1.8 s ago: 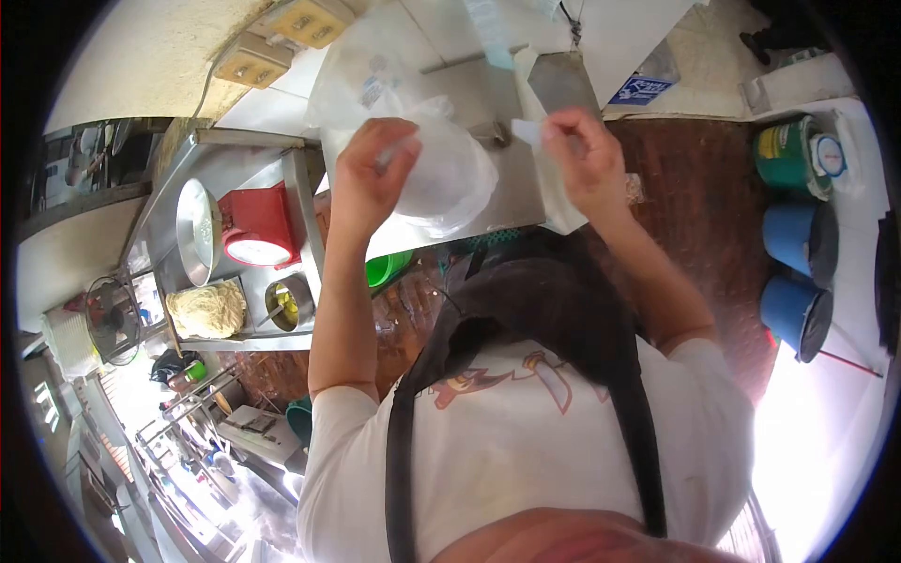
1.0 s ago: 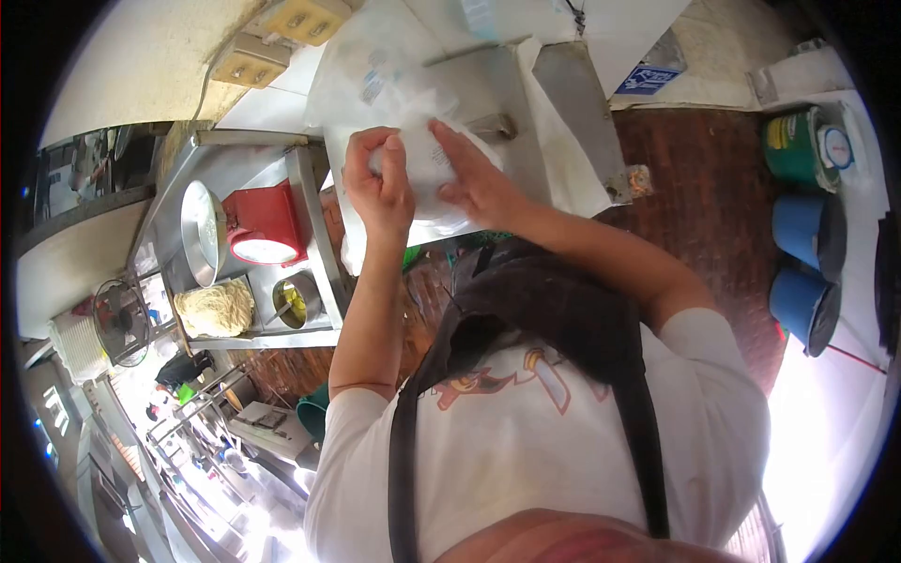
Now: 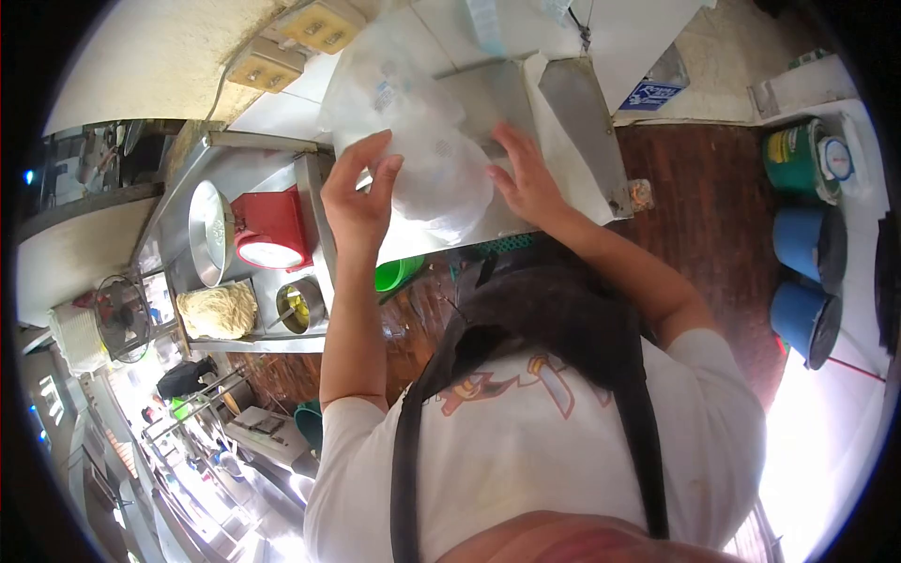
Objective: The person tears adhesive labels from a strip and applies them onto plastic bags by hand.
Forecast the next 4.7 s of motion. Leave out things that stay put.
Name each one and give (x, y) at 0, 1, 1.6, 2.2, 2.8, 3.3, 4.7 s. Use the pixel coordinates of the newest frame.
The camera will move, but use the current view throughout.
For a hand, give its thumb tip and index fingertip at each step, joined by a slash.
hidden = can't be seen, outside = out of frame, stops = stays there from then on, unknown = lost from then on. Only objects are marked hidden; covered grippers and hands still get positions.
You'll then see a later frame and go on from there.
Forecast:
translucent plastic bag: (431, 166) (358, 86) (268, 88) (312, 82) (349, 98) (399, 94) (383, 82)
long blue strip of labels: (486, 25) (486, 25) (486, 25) (486, 25) (486, 25) (486, 25) outside
small white printed label: (441, 148) (381, 91) (260, 140) (338, 118) hidden hidden hidden
left hand: (386, 153)/(380, 141) (201, 126)/(242, 78) (286, 96)/(313, 64) (297, 87)/(310, 65) (328, 105)/(339, 86) (379, 96)/(387, 85) (272, 115)/(251, 102)
right hand: (490, 170)/(500, 133) (440, 9)/(415, 2) (287, 12)/(271, 15) (357, 30)/(344, 31) (406, 43)/(403, 46) (451, 90)/(447, 94) (449, 42)/(459, 33)

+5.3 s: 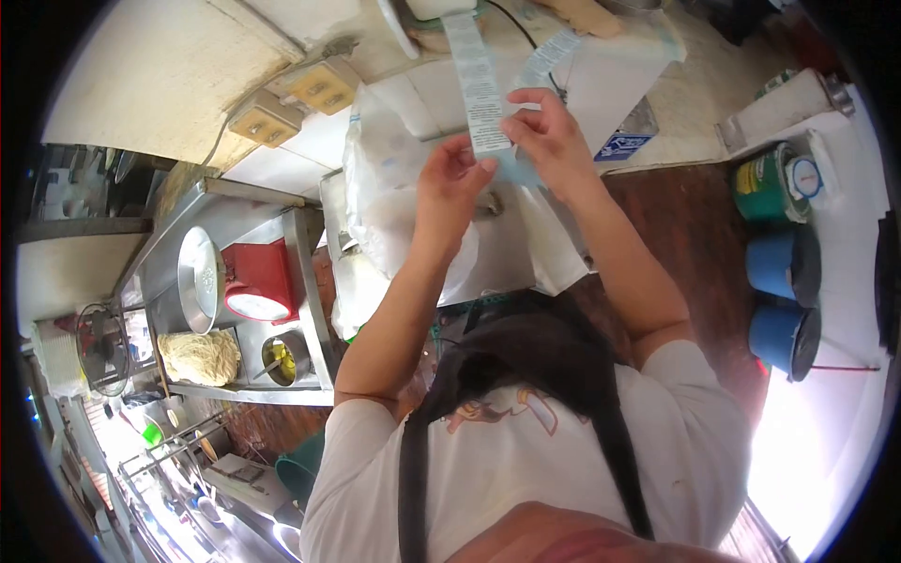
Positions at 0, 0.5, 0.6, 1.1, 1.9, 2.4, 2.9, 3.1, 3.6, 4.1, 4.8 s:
translucent plastic bag: (405, 236) (405, 236) (405, 236) (405, 236) (405, 236) (405, 236) (417, 240) (413, 242) (420, 225) (393, 246) (304, 161)
long blue strip of labels: (480, 91) (484, 95) (482, 98) (485, 99) (483, 93) (478, 126) stops
small white printed label: (489, 132) hidden hidden hidden (505, 134) (529, 165) (420, 239) hidden hidden hidden hidden
left hand: (492, 158)/(479, 138) (487, 168)/(487, 150) (485, 170)/(486, 151) (486, 166)/(483, 147) (489, 161)/(489, 143) (391, 211)/(380, 187) (369, 212)/(380, 210) (376, 213)/(387, 210) (380, 211)/(386, 199) (302, 225)/(310, 226) (221, 185)/(240, 155)
right hand: (505, 123)/(507, 108) (494, 162)/(493, 140) (493, 158)/(494, 139) (508, 141)/(511, 133) (519, 136)/(520, 128) (544, 177)/(548, 173) (437, 281)/(423, 267) (425, 292)/(409, 246) (444, 265)/(447, 212) (480, 219)/(485, 188) (441, 78)/(422, 82)

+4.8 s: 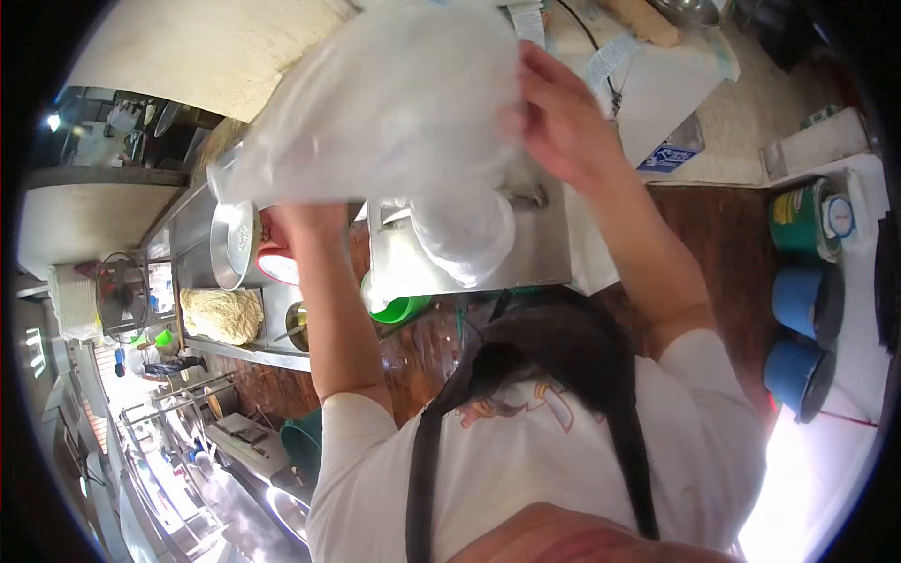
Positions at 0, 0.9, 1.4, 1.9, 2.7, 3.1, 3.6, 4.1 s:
translucent plastic bag: (387, 110) (445, 138) (442, 129) (463, 137) stops
long blue strip of labels: (528, 24) (528, 24) (528, 24) (528, 24) (562, 71) (544, 69) (549, 74) (506, 103)
small white printed label: hidden hidden hidden hidden hidden hidden (569, 99) (557, 185)
left hand: (277, 135)/(300, 109) (418, 147)/(433, 135) (421, 158)/(429, 143) (340, 161)/(329, 154) (546, 123)/(546, 114) (537, 113)/(537, 101) (538, 117)/(539, 105) (457, 186)/(451, 163)
right hand: (517, 60)/(497, 61) (499, 149)/(502, 156) (506, 145)/(501, 114) (541, 92)/(550, 74) (561, 124)/(570, 99) (552, 106)/(558, 98) (574, 92)/(574, 91) (570, 190)/(574, 186)

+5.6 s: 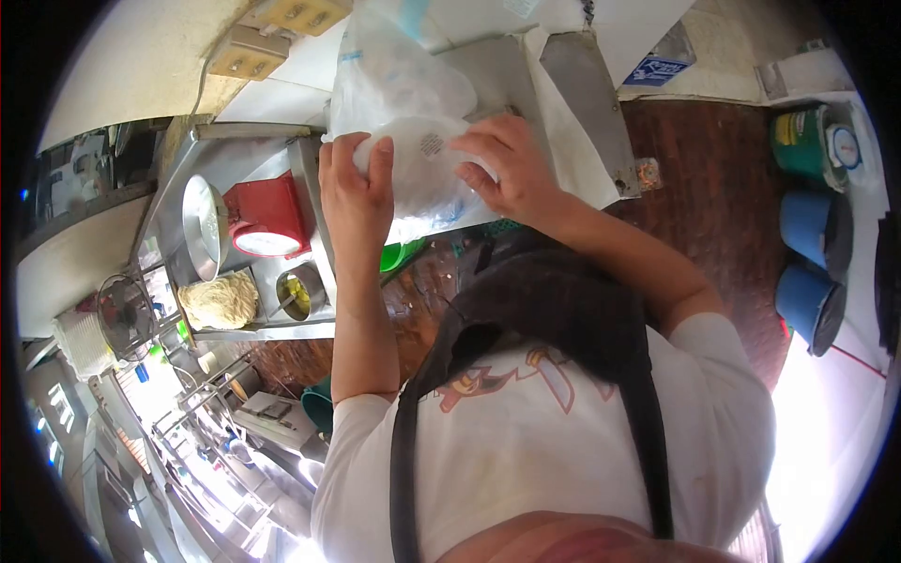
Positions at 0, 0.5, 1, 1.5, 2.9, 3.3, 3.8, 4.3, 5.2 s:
translucent plastic bag: (422, 166) (416, 159) (446, 144) (403, 149) (373, 81) (396, 86) (388, 83) (427, 71) (427, 71)
long blue strip of labels: (412, 17) (412, 17) (412, 17) (412, 17) (412, 17) (412, 17) (412, 17) outside hidden
left hand: (386, 141)/(366, 139) (383, 136)/(363, 132) (423, 147)/(395, 123) (290, 148)/(290, 148) (367, 86)/(372, 84) (409, 85)/(410, 81) (422, 108)/(423, 98) (234, 94)/(228, 85) outside
right hand: (455, 177)/(448, 141) (414, 219)/(411, 140) (504, 123)/(505, 112) (515, 105)/(515, 102) (431, 49)/(434, 50) (460, 70)/(463, 67) (429, 89)/(408, 57) (449, 9)/outside outside

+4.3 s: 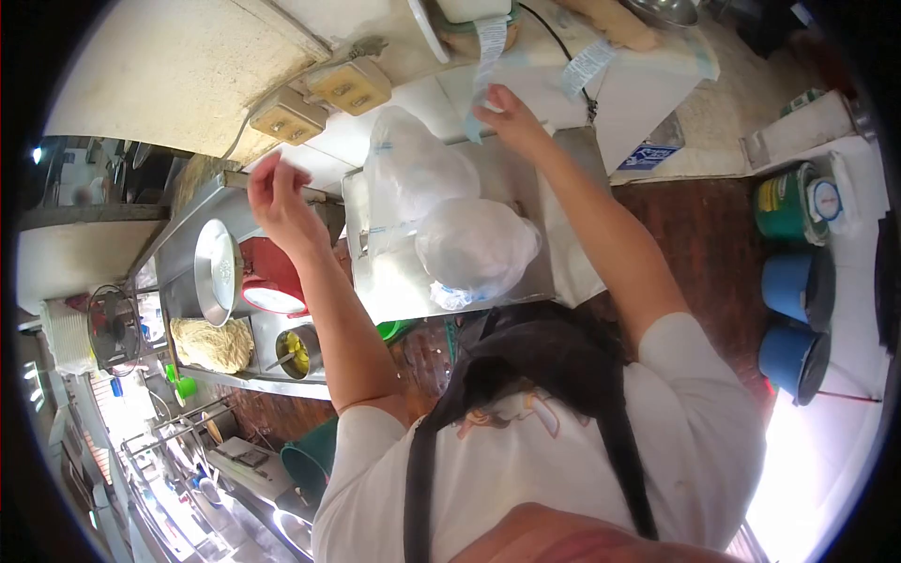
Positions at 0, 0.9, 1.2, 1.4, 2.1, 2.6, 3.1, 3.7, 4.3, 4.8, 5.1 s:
translucent plastic bag: (476, 246) (476, 246) (476, 246) (476, 246) (476, 246) (476, 246) (476, 246) (476, 246) (466, 238) (462, 230) (455, 229)
long blue strip of labels: (484, 73) (560, 89) (532, 101) (533, 104) (525, 100) (512, 102) (517, 97) (528, 141) stops
small white printed label: hidden hidden hidden hidden hidden hidden hidden (572, 169) (487, 238) (472, 225) (464, 231)
left hand: (284, 164)/(279, 152) (492, 117)/(488, 100) (484, 114)/(482, 97) (484, 117)/(482, 100) (485, 117)/(484, 97) (482, 120)/(479, 98) (486, 124)/(483, 103) (473, 243)/(475, 209) (446, 200)/(440, 204) (442, 192)/(437, 197) (437, 188)/(433, 194)
right hand: (476, 110)/(484, 95) (498, 101)/(504, 87) (500, 94)/(502, 88) (507, 99)/(510, 88) (502, 97)/(505, 89) (531, 88)/(531, 88) (506, 102)/(510, 92) (588, 177)/(587, 172) (500, 251)/(494, 244) (476, 263)/(478, 211) (471, 272)/(469, 221)

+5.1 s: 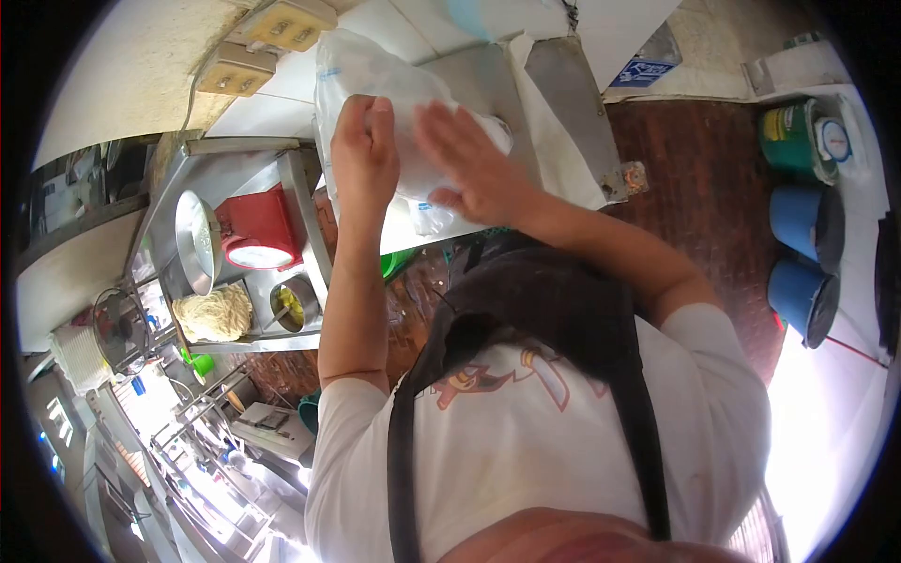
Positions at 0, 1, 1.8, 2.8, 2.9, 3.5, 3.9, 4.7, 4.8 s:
translucent plastic bag: (422, 148) (338, 161) (299, 78) (384, 83) (373, 81) (384, 89) (348, 85) stops
long blue strip of labels: (466, 17) (466, 17) (466, 17) (466, 17) (466, 17) (466, 17) outside (305, 37) (306, 40)
small white printed label: (421, 143) (337, 183) hidden hidden hidden hidden hidden hidden hidden
left hand: (382, 100)/(383, 109) (188, 254)/(198, 201) (238, 120)/(264, 82) (359, 113)/(349, 97) (375, 117)/(363, 91) (384, 127)/(378, 102) (300, 51)/(290, 31) outside outside
right hand: (439, 190)/(427, 132) (446, 111)/(434, 114) (333, 19)/(324, 14) (437, 69)/(440, 47) (415, 78)/(407, 38) (429, 67)/(434, 39) outside outside outside

